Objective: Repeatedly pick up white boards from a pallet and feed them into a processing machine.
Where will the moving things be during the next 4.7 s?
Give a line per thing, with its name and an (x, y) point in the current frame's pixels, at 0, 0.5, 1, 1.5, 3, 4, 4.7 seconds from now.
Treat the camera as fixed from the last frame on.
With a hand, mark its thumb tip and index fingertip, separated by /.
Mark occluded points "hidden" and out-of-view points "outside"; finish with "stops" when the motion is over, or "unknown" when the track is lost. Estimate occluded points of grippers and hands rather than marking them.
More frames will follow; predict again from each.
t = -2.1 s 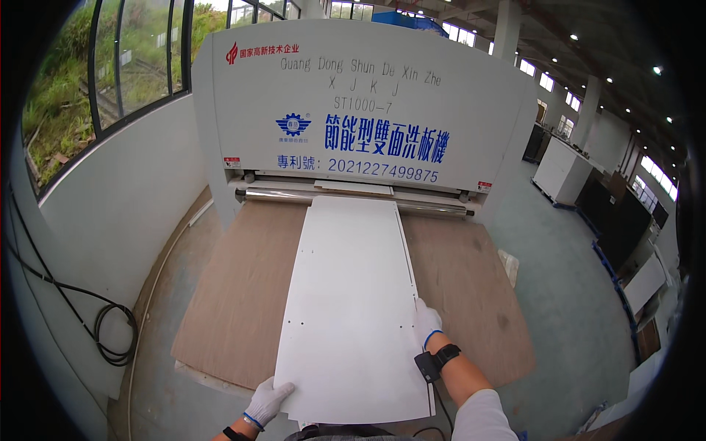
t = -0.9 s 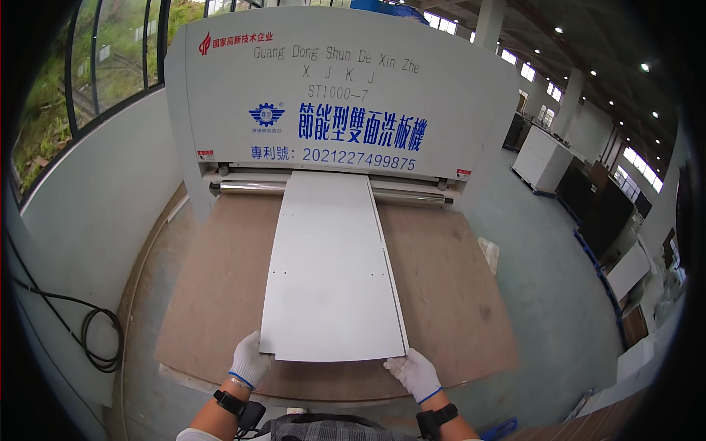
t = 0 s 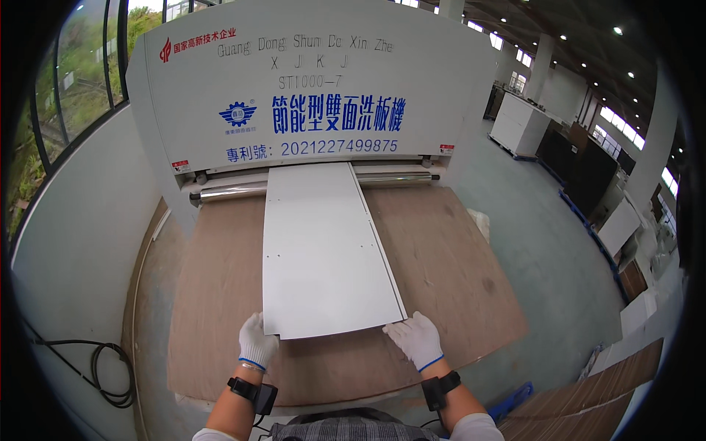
white board with drilled holes: (322, 240) (318, 232) (310, 175) stops
white board with drilled holes: hidden hidden hidden hidden (615, 416) (636, 308) (405, 284)
left hand: (256, 314)/(275, 309) (241, 303)/(252, 305) (475, 348)/(473, 329) unknown
right hand: (418, 316)/(402, 317) (415, 313)/(409, 316) (488, 381)/(479, 374) outside/(492, 438) (602, 382)/(606, 370) (585, 331)/(573, 322) (479, 297)/(468, 309)

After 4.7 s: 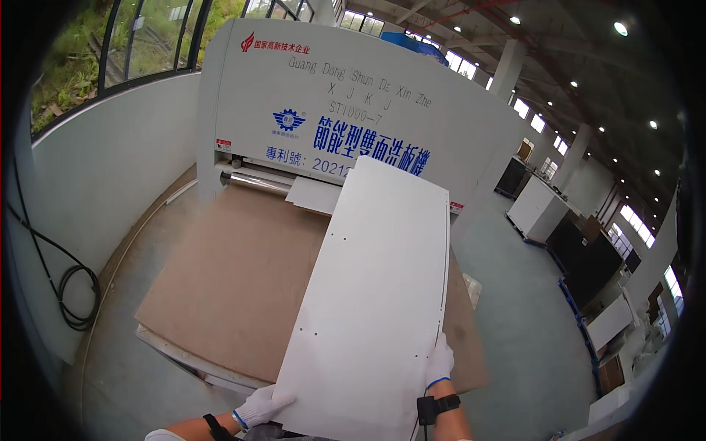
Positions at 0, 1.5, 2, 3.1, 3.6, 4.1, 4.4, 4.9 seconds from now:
white board with drilled holes: (381, 287) (326, 288) (325, 275) (332, 257) (332, 253) (327, 245) (339, 222) (339, 222)
left hand: (295, 398)/(292, 393) (255, 375)/(258, 373) (255, 358)/(257, 359) (245, 310)/(257, 306) (245, 302)/(257, 299) (237, 286)/(241, 285) (282, 292)/(272, 276) outside/(522, 440)
right hand: (446, 333)/(433, 345) (389, 313)/(382, 332) (385, 297)/(379, 315) (383, 349)/(372, 353) (377, 340)/(366, 344) (379, 336)/(368, 335) (403, 384)/(394, 380) outside

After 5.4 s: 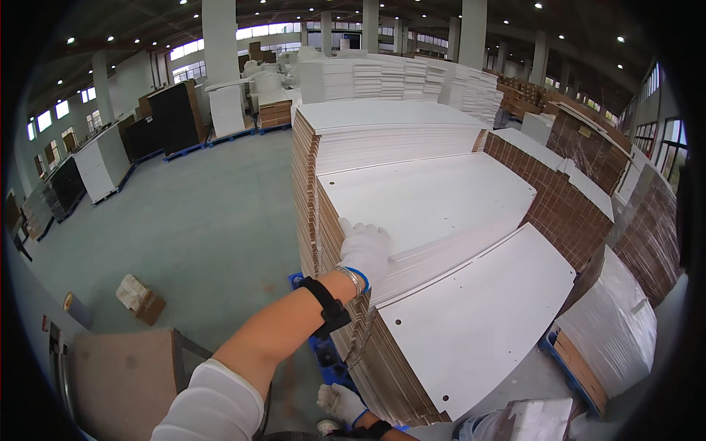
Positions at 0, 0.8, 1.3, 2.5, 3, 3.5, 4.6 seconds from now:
white board with drilled holes: (430, 198) (334, 289) (241, 348) hidden hidden hidden hidden
left hand: (392, 264)/(378, 241) (217, 405)/(212, 379) outside/(187, 428) outside unknown
right hand: (334, 386)/(323, 387) (279, 297)/(266, 298) (237, 261)/(221, 265) (116, 348)/(125, 352) (128, 423)/(147, 427) (140, 439)/outside (131, 440)/outside

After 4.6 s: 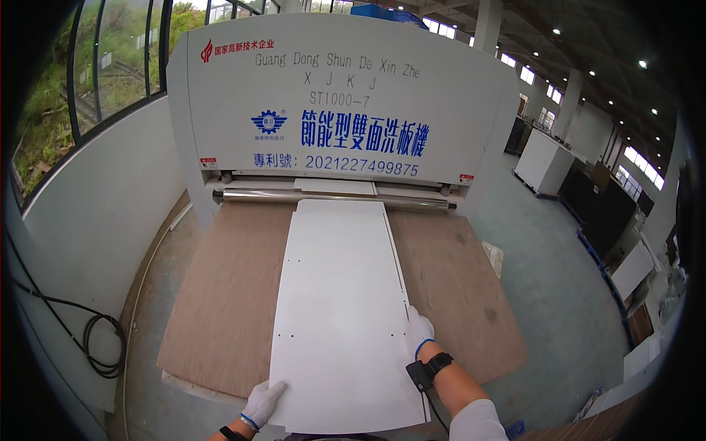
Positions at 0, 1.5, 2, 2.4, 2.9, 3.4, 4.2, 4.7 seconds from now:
white board with drilled holes: (343, 301) (339, 259) (341, 251) (331, 243) (341, 217) stops
left hand: (283, 384)/(287, 386) (265, 320)/(280, 322) (276, 330)/(290, 333) (276, 310)/(291, 311) (308, 332)/(317, 334) (524, 407)/(522, 405) unknown
right hand: (412, 307)/(406, 324) (413, 351)/(400, 355) (422, 330)/(402, 334) (419, 312)/(398, 318) (429, 349)/(416, 349) outside/(460, 437) outside outside

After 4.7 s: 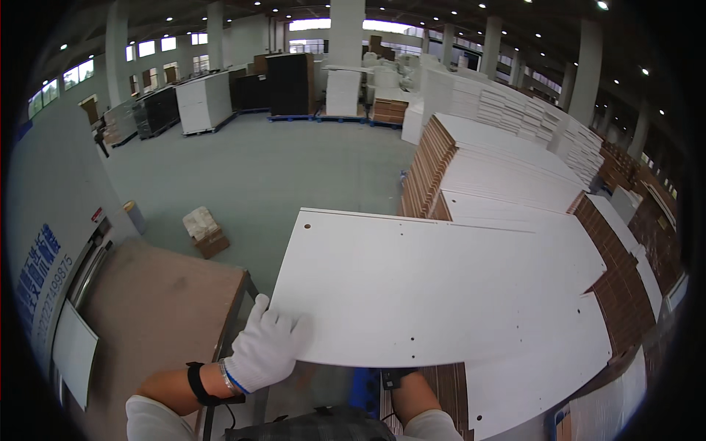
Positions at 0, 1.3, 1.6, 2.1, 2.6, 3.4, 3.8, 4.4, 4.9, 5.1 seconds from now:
white board with drilled holes: (452, 289) (139, 223) (81, 331) (109, 405) (121, 415) (105, 408) (97, 400) (90, 391) (88, 384) (85, 382)
left hand: (292, 346)/(304, 322) (186, 428)/(183, 417) outside outside outside outside outside outside outside outside
right hand: (386, 301)/(374, 295) (263, 232)/(252, 232) (164, 273)/(169, 285) (145, 343)/(162, 352) (148, 355)/(164, 361) (126, 354)/(143, 359) (118, 348)/(135, 353) (158, 369)/(163, 379) (180, 379)/(184, 390) (173, 376)/(176, 387)

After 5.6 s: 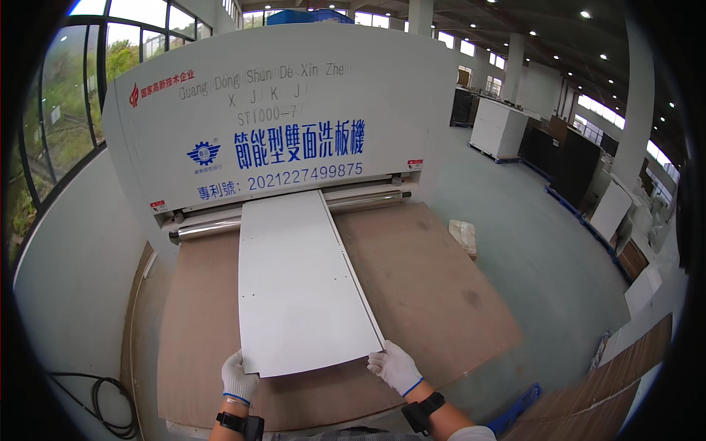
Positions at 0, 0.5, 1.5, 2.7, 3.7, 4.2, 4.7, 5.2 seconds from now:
white board with drilled holes: (298, 276) (285, 269) hidden (270, 220) stops
white board with drilled holes: hidden hidden hidden (616, 415) (539, 256) (338, 319) (320, 338) (324, 352)
left hand: (238, 353)/(248, 345) (224, 337)/(232, 332) unknown
right hand: (388, 341)/(377, 348) (389, 341)/(377, 340) outside (604, 392)/(607, 382) (554, 279)/(537, 269) (445, 328)/(435, 338) (414, 347)/(411, 360) (408, 352)/(407, 363)

